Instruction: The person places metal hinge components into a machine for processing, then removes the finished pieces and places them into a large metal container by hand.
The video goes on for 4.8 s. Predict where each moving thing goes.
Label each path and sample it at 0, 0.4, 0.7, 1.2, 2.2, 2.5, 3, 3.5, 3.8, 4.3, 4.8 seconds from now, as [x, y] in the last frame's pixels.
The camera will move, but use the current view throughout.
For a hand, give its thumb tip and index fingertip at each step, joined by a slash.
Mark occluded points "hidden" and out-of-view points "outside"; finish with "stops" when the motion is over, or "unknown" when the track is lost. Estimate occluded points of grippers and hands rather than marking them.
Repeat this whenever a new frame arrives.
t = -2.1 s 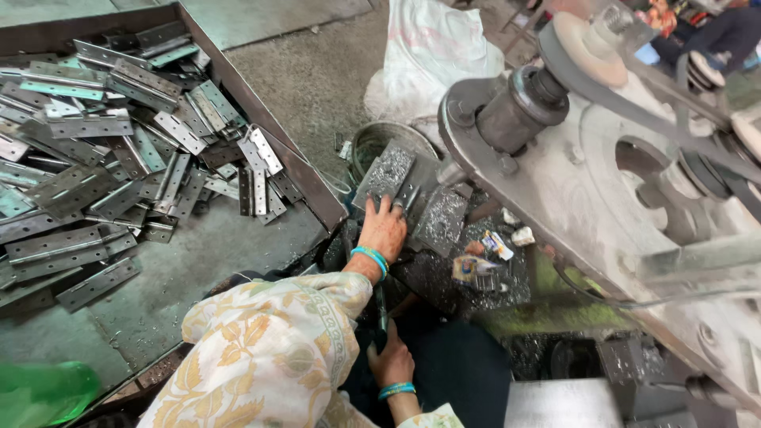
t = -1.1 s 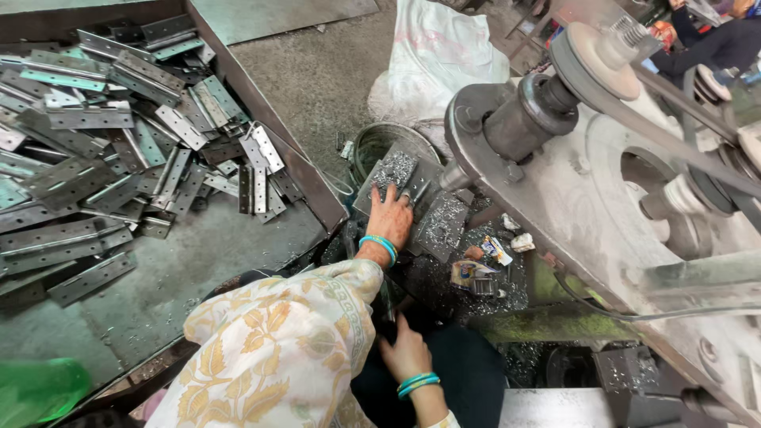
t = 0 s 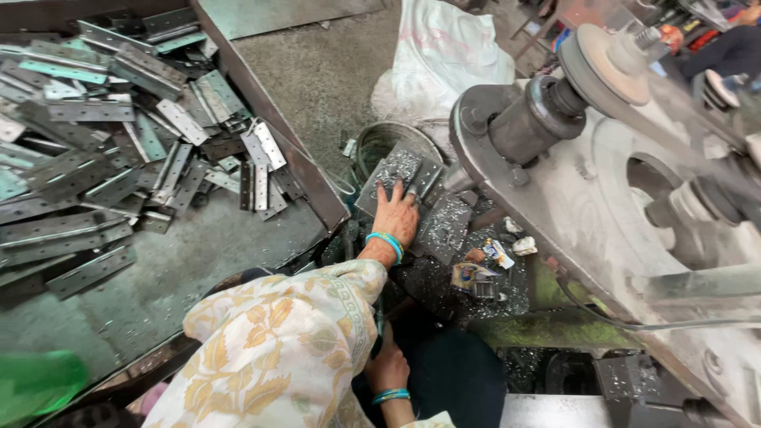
steel hinge: [253, 185] [253, 185] [253, 185] [255, 182] [427, 232] [415, 210] [427, 181] [424, 179] [424, 178] [422, 179] [428, 178]
bent metal lever with black grip: [379, 316] [391, 304] [388, 290] [385, 289] [393, 299] [395, 296] [390, 298] [388, 298] [383, 309] [388, 300] [382, 312]
left hand: [411, 216]/[409, 209] [391, 204]/[392, 189] [258, 209]/[256, 192] [255, 198]/[241, 182] [397, 237]/[400, 223] [401, 234]/[398, 224] [405, 229]/[403, 220] [403, 230]/[402, 222] [405, 227]/[403, 218] [404, 223]/[403, 217] [405, 220]/[404, 212]
right hand: [363, 345]/[388, 317] [385, 334]/[401, 305] [400, 331]/[403, 301] [400, 334]/[401, 304] [398, 340]/[399, 308] [396, 336]/[400, 303] [384, 339]/[403, 307] [385, 336]/[402, 304] [369, 350]/[391, 318] [384, 339]/[401, 312] [374, 344]/[393, 316]

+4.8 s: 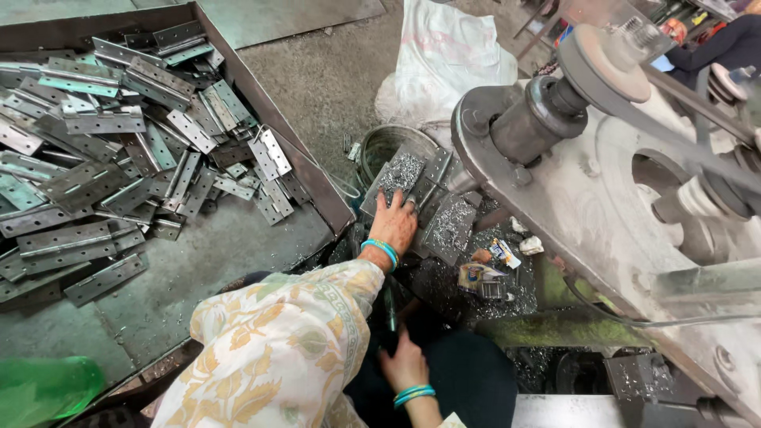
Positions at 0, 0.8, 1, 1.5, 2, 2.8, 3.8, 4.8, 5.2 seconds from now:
steel hinge: [432, 178] [425, 184] [426, 180] [429, 176] [412, 220] [427, 230] [415, 211] [416, 202] [418, 193]
bent metal lever with black grip: [390, 313] [392, 303] [390, 307] [390, 309] [398, 299] [397, 297] [393, 304] stops
left hand: [410, 220]/[409, 213] [412, 216]/[409, 209] [418, 210]/[414, 202] [415, 208]/[413, 201] [397, 256]/[395, 247] [408, 218]/[410, 208] [409, 245]/[406, 236] [405, 228]/[404, 217] [408, 218]/[406, 212]
right hand: [382, 345]/[401, 317] [387, 339]/[406, 313] [382, 345]/[399, 314] [380, 343]/[400, 315] [392, 330]/[407, 307] [435, 258]/[449, 248] [386, 335]/[402, 299] [380, 344]/[402, 313] [378, 342]/[395, 316]

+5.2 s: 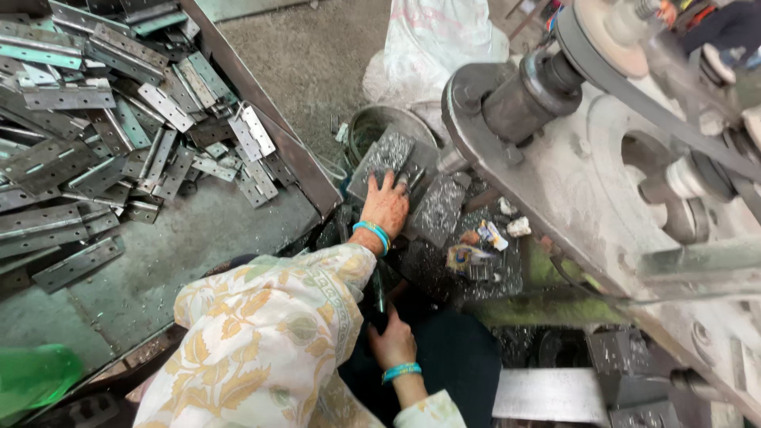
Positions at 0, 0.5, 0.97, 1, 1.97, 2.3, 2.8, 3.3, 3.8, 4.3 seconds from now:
steel hinge: [410, 178] [409, 179] [413, 175] [413, 173] [421, 158] [420, 159] [422, 165] stops
steel hinge: [256, 183] [256, 183] [256, 183] [256, 183] [256, 183] [256, 183] [256, 183] [258, 163] [227, 212] [405, 211]
bent metal lever with black grip: [379, 292] [381, 292] [383, 286] [385, 285] [379, 310] [382, 295] [381, 269] [387, 265] [391, 272] [393, 274]
left hand: [400, 203]/[398, 197] [400, 203]/[399, 195] [400, 199]/[400, 192] [401, 198]/[400, 192] [408, 195]/[407, 187] [407, 189]/[411, 176] [260, 192]/[255, 181] [274, 199]/[271, 181] [208, 218]/[196, 193] [377, 201]/[387, 187]
right hand: [369, 327]/[386, 301] [371, 326]/[389, 301] [375, 321]/[394, 294] [378, 318]/[397, 292] [365, 329]/[388, 300] [368, 324]/[389, 297] [385, 300]/[396, 278] [390, 297]/[400, 276] [392, 303]/[402, 279] [395, 302]/[404, 277]

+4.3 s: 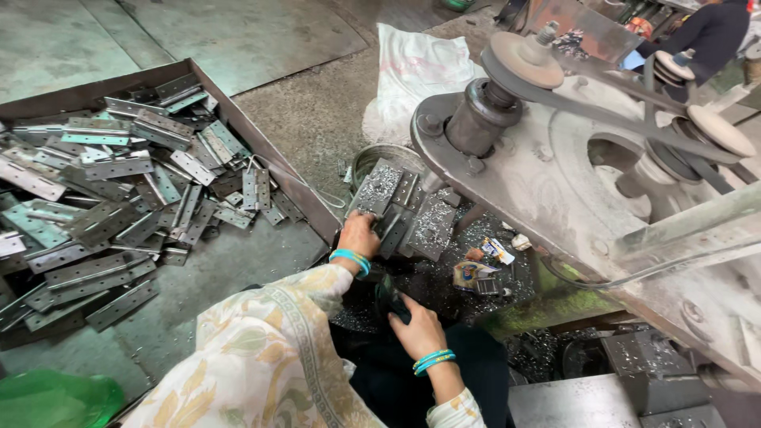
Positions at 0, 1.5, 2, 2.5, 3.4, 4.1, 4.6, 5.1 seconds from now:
steel hinge: [390, 229] [393, 188] [394, 185] [399, 189] [400, 196] [397, 194] [401, 186] [395, 229]
bent metal lever with black grip: [388, 289] [382, 316] [388, 304] [383, 318] [385, 307] [383, 307] [378, 320] [389, 298]
left hand: [370, 226]/[377, 213] [393, 239]/[390, 231] [392, 241]/[390, 235] [395, 241]/[392, 234] [398, 223]/[397, 218] [394, 224]/[393, 216] [396, 219]/[396, 211] [382, 263]/[378, 259]
right hand: [391, 314]/[399, 291] [379, 351]/[394, 317] [388, 337]/[403, 311] [376, 353]/[393, 325] [390, 339]/[403, 316] [384, 340]/[398, 316] [369, 354]/[388, 327] [385, 330]/[401, 306]

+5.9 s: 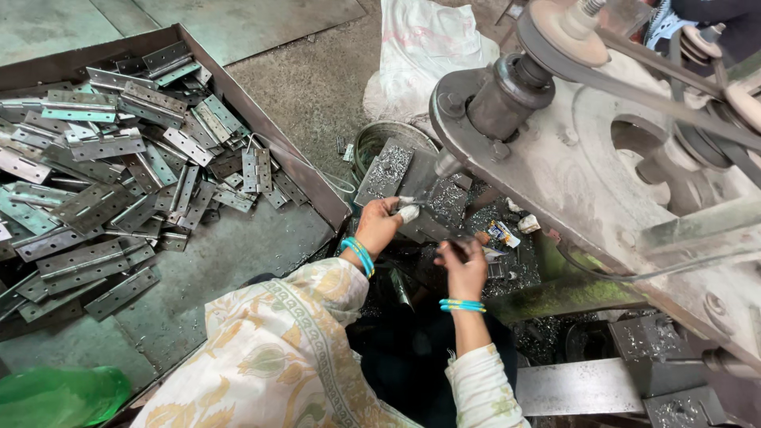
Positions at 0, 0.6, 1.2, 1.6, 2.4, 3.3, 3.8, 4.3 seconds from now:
steel hinge: [430, 222] [405, 203] [405, 194] [411, 193] [417, 185] [420, 176] stops
bent metal lever with black grip: [401, 288] [401, 288] [386, 306] [391, 308] [384, 317] [391, 308] [393, 286] [390, 287]
left hand: [412, 216]/[414, 204] [397, 231]/[395, 224] [397, 226]/[395, 218] [403, 218]/[402, 212] [405, 213]/[403, 208] [409, 206]/[411, 192] [245, 219]/[239, 203] [193, 210]/[190, 192]
right hand: [444, 243]/[459, 234] [409, 259]/[415, 241] [377, 342]/[396, 313] [380, 343]/[397, 311] [374, 342]/[391, 318] [382, 338]/[400, 313] [407, 324]/[411, 300] [407, 328]/[409, 301]

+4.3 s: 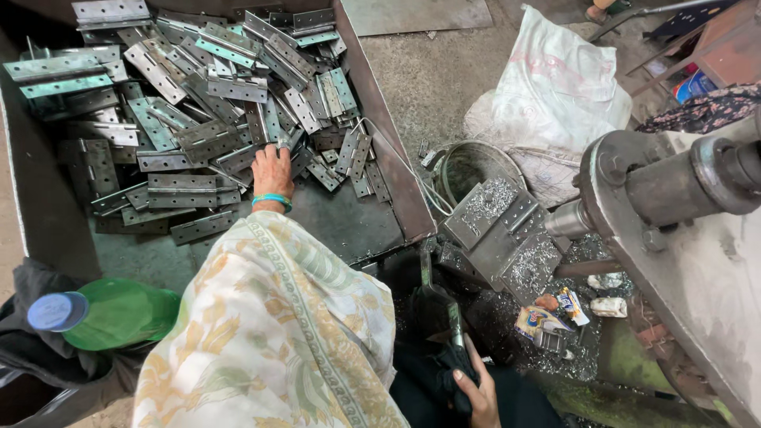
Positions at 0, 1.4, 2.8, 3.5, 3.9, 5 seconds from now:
steel hinge: [287, 146] [522, 256] [534, 225] [537, 220] [541, 213] [525, 225]
bent metal lever with black grip: [453, 321] [464, 331] [458, 337] [455, 336] [439, 333] [452, 335]
left hand: [282, 174]/[284, 156] [481, 275]/[486, 263] [489, 257]/[487, 251] [491, 254]/[488, 250] [493, 247]/[493, 239] [491, 249]/[489, 240]
right hand: [459, 371]/[465, 339] [455, 369]/[471, 336] [448, 372]/[466, 348] [443, 370]/[462, 347] [422, 368]/[442, 347] [438, 369]/[456, 350]

